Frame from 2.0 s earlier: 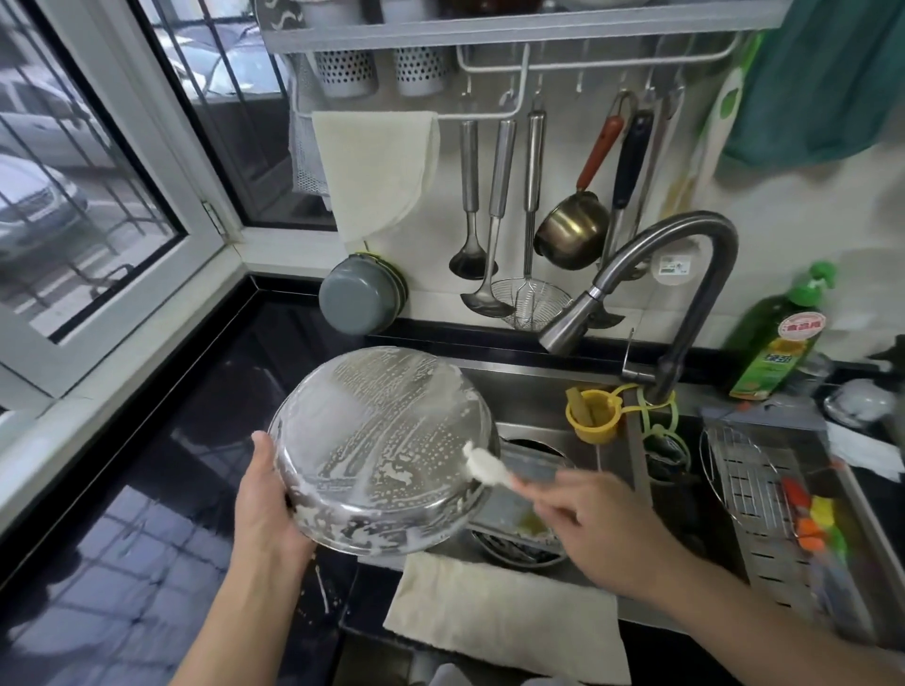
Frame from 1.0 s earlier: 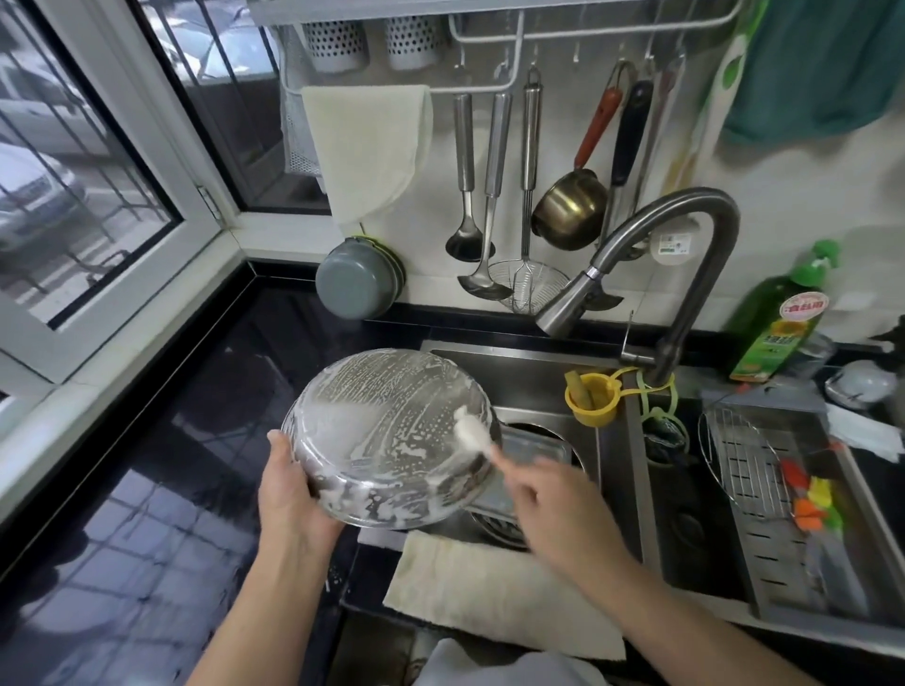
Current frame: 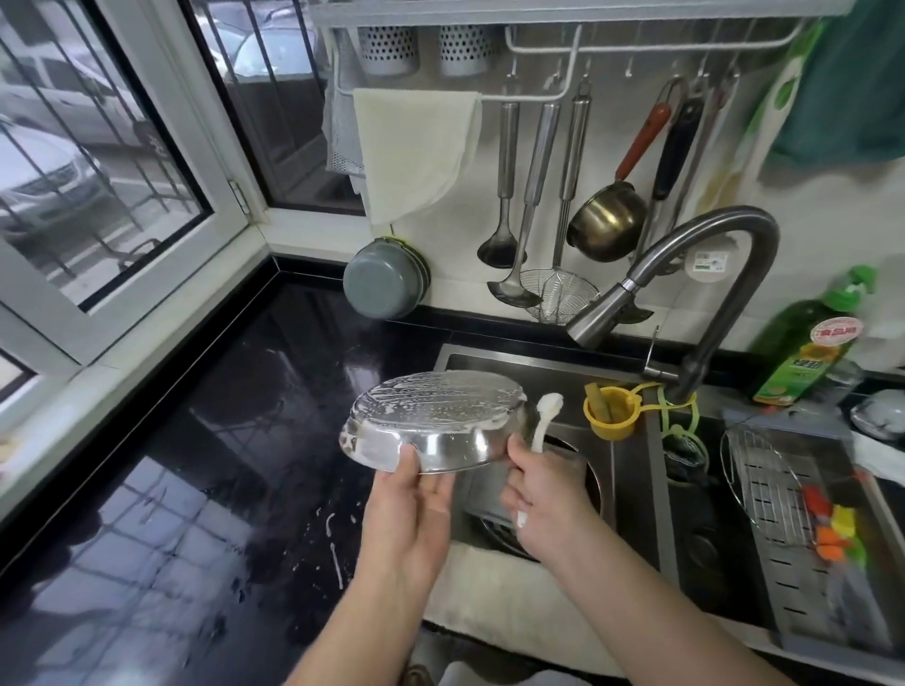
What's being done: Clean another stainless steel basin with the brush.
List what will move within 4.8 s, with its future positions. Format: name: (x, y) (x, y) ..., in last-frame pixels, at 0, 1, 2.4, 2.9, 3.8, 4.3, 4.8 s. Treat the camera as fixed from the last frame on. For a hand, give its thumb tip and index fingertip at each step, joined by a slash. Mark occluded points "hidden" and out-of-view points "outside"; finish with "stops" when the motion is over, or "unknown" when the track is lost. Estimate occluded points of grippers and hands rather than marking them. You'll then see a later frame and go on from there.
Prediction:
round stainless steel basin: (433, 421) (438, 409) (437, 394) (432, 419) (426, 395) (415, 386) (401, 394)
small white dish brush: (544, 420) (449, 429) (507, 411) (489, 422) (521, 422) (496, 448) (502, 431)
left hand: (417, 449)/(421, 424) (439, 441)/(446, 430) (376, 438)/(393, 419) (364, 474)/(365, 440) (354, 450)/(359, 439) (340, 442)/(349, 429) (307, 440)/(339, 428)
right hand: (510, 437)/(507, 448) (473, 446)/(486, 466) (526, 443)/(524, 462) (522, 445)/(530, 474) (520, 449)/(508, 489) (495, 479)/(486, 521) (512, 460)/(515, 502)

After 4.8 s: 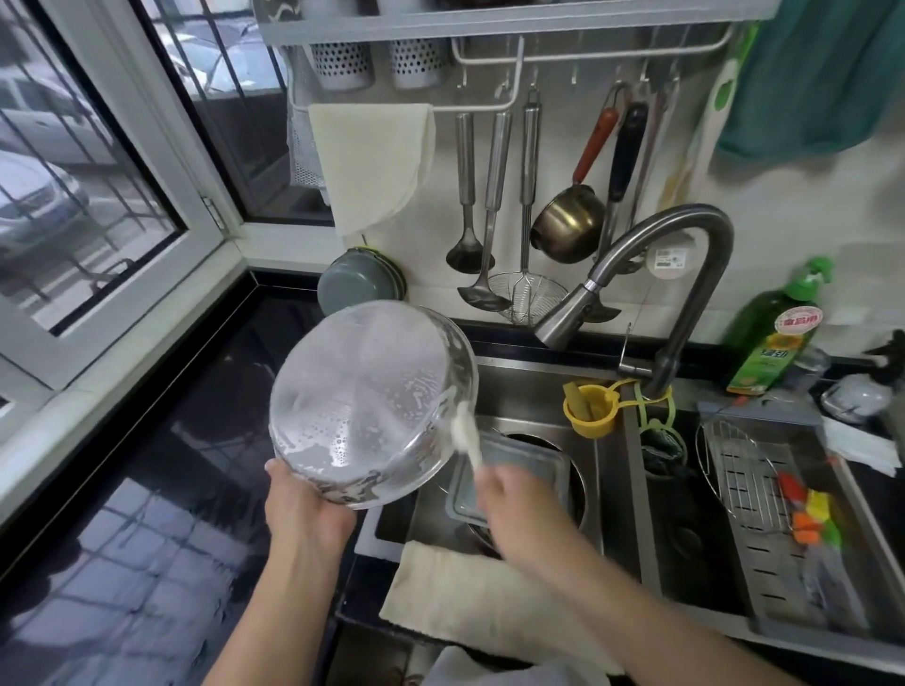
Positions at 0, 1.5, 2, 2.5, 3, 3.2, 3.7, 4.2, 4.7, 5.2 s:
round stainless steel basin: (373, 403) (395, 436) (403, 440) (414, 461) (431, 489) (371, 447) (341, 485) (348, 522) (334, 518) (340, 517)
small white dish brush: (468, 436) (499, 403) (504, 414) (514, 431) (508, 401) (537, 473) (501, 484) (364, 528) (294, 538) (326, 470)
left hand: (278, 454)/(312, 441) (323, 459)/(350, 447) (321, 459)/(357, 448) (284, 433)/(338, 436) (358, 418)/(378, 468) (286, 397)/(296, 451) (312, 578)/(334, 562) (317, 630)/(334, 600) (279, 585)/(277, 529) (277, 582)/(278, 525)
right hand: (479, 464)/(482, 506) (532, 427)/(542, 455) (532, 442)/(549, 475) (536, 455)/(540, 503) (529, 424)/(536, 470) (551, 489)/(559, 534) (513, 504)/(520, 550) (386, 543)/(374, 517) (330, 549)/(299, 524) (351, 471)/(335, 455)

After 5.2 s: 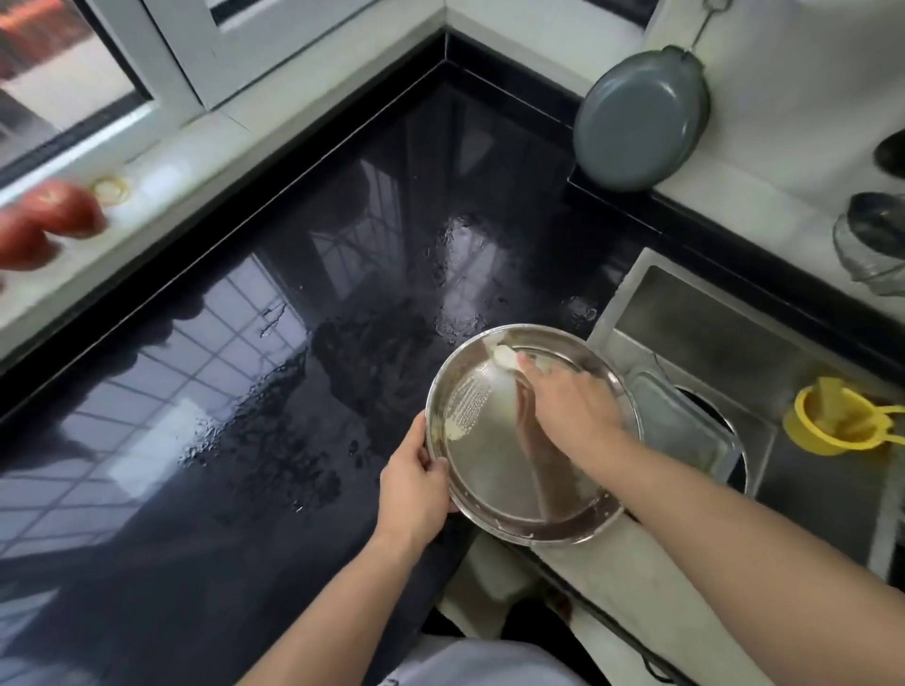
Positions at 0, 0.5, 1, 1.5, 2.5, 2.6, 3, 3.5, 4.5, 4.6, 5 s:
round stainless steel basin: (533, 434) (534, 434) (530, 434) (527, 443) (531, 405) (533, 403) (534, 414) (542, 411) (548, 416) stops
small white dish brush: (509, 358) (475, 462) (474, 454) (489, 435) (569, 455) (554, 465) (566, 457) (525, 436) (584, 363) (537, 345) (561, 352)
left hand: (437, 468)/(458, 408) (436, 461)/(457, 407) (434, 453)/(461, 405) (423, 413)/(436, 356) (462, 442)/(440, 411) (466, 448)/(445, 415) (456, 436)/(444, 437) (463, 438)/(461, 438) (466, 443)/(472, 448) stops
right hand: (543, 375)/(523, 344) (512, 458)/(481, 446) (504, 454)/(488, 446) (527, 437)/(495, 421) (587, 498)/(584, 460) (579, 500)/(576, 472) (595, 513)/(586, 469) (532, 476)/(527, 457) (577, 397)/(576, 393) (546, 378)/(545, 373) (582, 387)/(577, 365)

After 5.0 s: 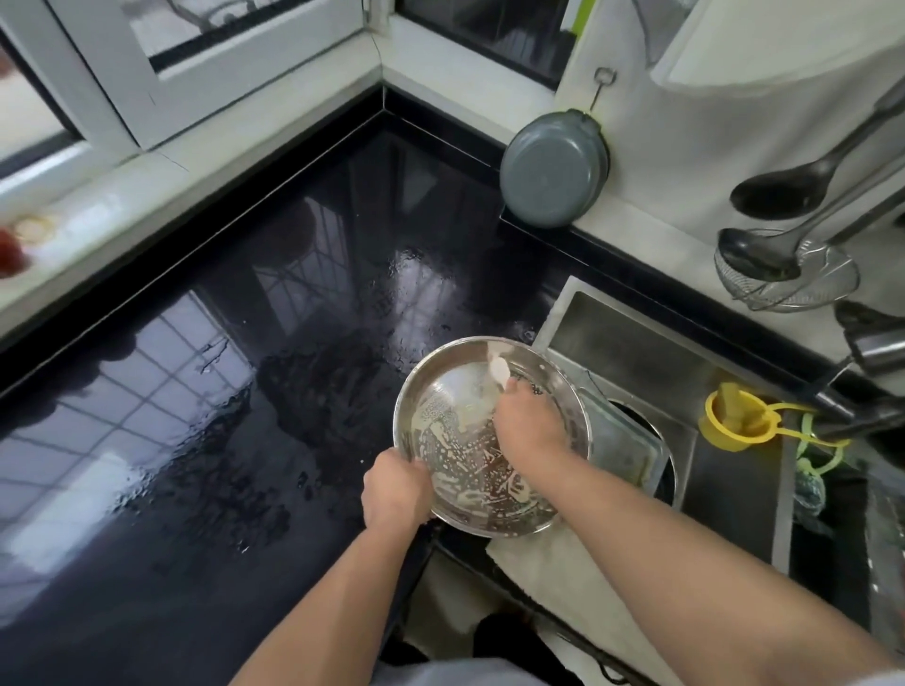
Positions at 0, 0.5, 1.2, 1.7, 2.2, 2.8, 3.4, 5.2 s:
small white dish brush: (501, 372) (524, 371) (548, 475) (458, 515) (474, 526) (541, 513) (422, 369) (426, 387)
left hand: (416, 465)/(418, 473) (408, 456)/(408, 462) (402, 453)/(400, 457) (403, 450)/(399, 456) (403, 450)/(401, 459) (414, 416)/(398, 440) (407, 486)/(418, 475) (428, 485)/(415, 456)
right hand: (521, 404)/(516, 384) (568, 369)/(552, 362) (592, 486)/(574, 483) (501, 520)/(513, 529) (520, 570)/(499, 544) (571, 536)/(552, 517) (472, 404)/(439, 366) (429, 411)/(420, 422)

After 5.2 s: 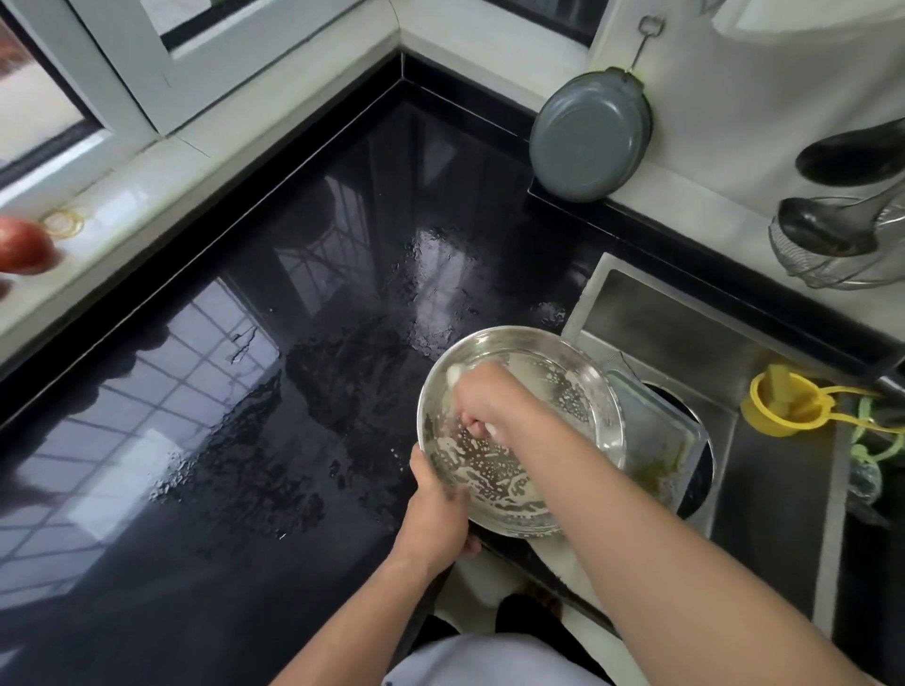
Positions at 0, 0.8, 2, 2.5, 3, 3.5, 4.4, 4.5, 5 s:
round stainless steel basin: (520, 430) (521, 416) (501, 435) stops
small white dish brush: (457, 376) (453, 457) (545, 354) (575, 392) (544, 333) (559, 352) (590, 432) (580, 476) (507, 448)
left hand: (460, 475)/(447, 445) (453, 465)/(464, 434) (475, 514)/(525, 497) (461, 506)/(521, 500) (481, 517)/(528, 501) (478, 511)/(530, 498) (505, 512)/(553, 490) (521, 519)/(557, 486) (412, 527)/(443, 504)
right hand: (461, 401)/(452, 413) (476, 477)/(473, 475) (608, 343)/(580, 344) (633, 382)/(602, 382) (540, 378)/(548, 344) (623, 390)/(574, 346) (638, 457)/(615, 435) (623, 510)/(600, 484) (544, 488)/(524, 450)

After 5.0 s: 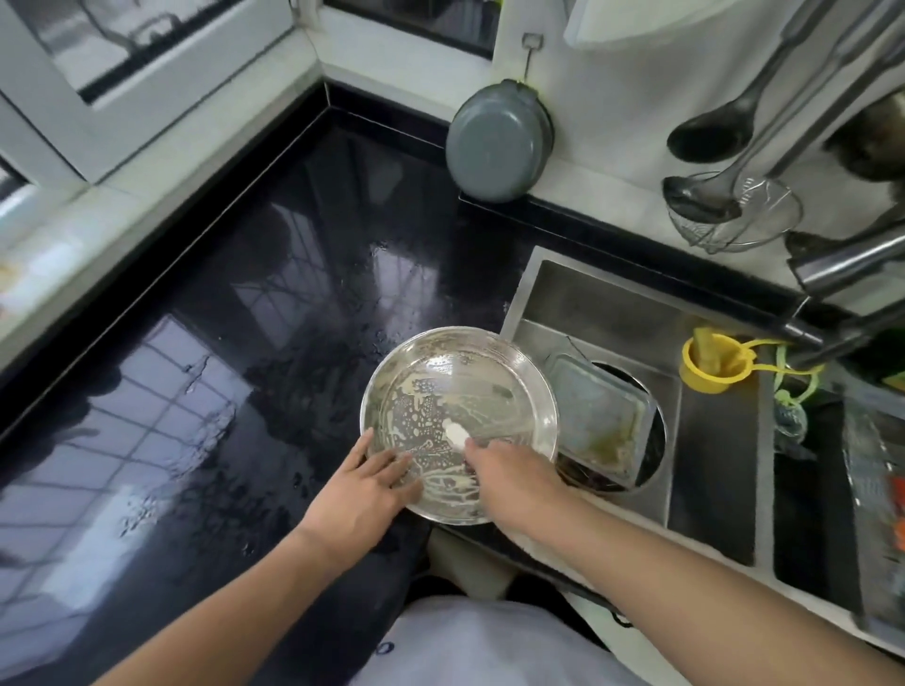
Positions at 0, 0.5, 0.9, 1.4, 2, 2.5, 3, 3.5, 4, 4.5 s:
round stainless steel basin: (460, 424) (460, 421) (458, 422) (462, 424) (459, 426) (480, 434) (474, 430) (450, 422) (445, 427) (429, 439)
small white dish brush: (458, 436) (461, 380) (450, 496) (472, 495) (483, 494) (527, 518) (545, 512) (557, 467) (533, 489) (529, 487)
left hand: (379, 525)/(407, 498) (389, 500)/(406, 488) (409, 499)/(404, 492) (421, 503)/(407, 497) (398, 501)/(400, 505) (425, 526)/(411, 518) (445, 512)/(435, 482) (444, 511)/(441, 508) (433, 527)/(430, 513) (392, 584)/(401, 556)
right hand: (495, 467)/(475, 435) (498, 409)/(467, 375) (498, 506)/(471, 493) (514, 496)/(494, 491) (523, 505)/(511, 493) (571, 515)/(571, 515) (601, 541)/(561, 512) (611, 497)/(561, 456) (589, 511)/(541, 469) (580, 532)/(536, 476)

